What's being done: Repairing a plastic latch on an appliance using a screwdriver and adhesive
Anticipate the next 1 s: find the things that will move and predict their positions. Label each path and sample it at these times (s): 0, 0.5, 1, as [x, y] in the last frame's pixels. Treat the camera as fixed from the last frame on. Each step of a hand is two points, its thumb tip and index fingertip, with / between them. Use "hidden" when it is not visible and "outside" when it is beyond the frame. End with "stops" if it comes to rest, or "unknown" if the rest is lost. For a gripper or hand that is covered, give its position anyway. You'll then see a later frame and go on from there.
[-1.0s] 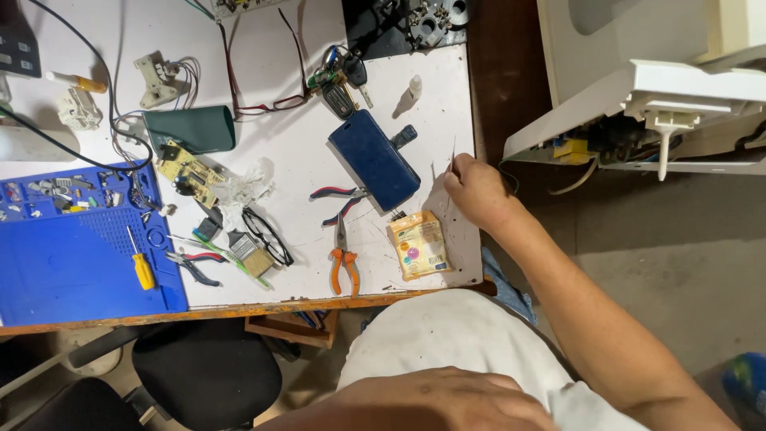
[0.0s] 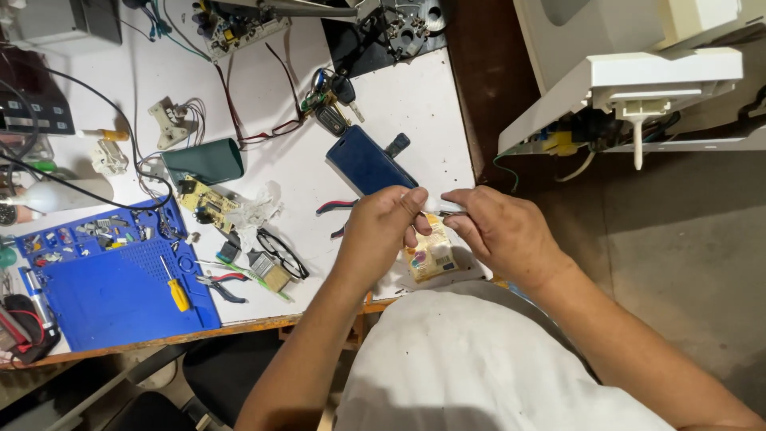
thin metal tool: [452, 213] [459, 212] [471, 220]
small white adhesive tube with dark end: hidden [439, 245] [421, 206]
left hand: [420, 192]/[430, 212] [438, 251]/[432, 233] [422, 208]/[418, 204]
right hand: [447, 215]/[447, 196] [453, 224]/[451, 254] [481, 220]/[463, 227]

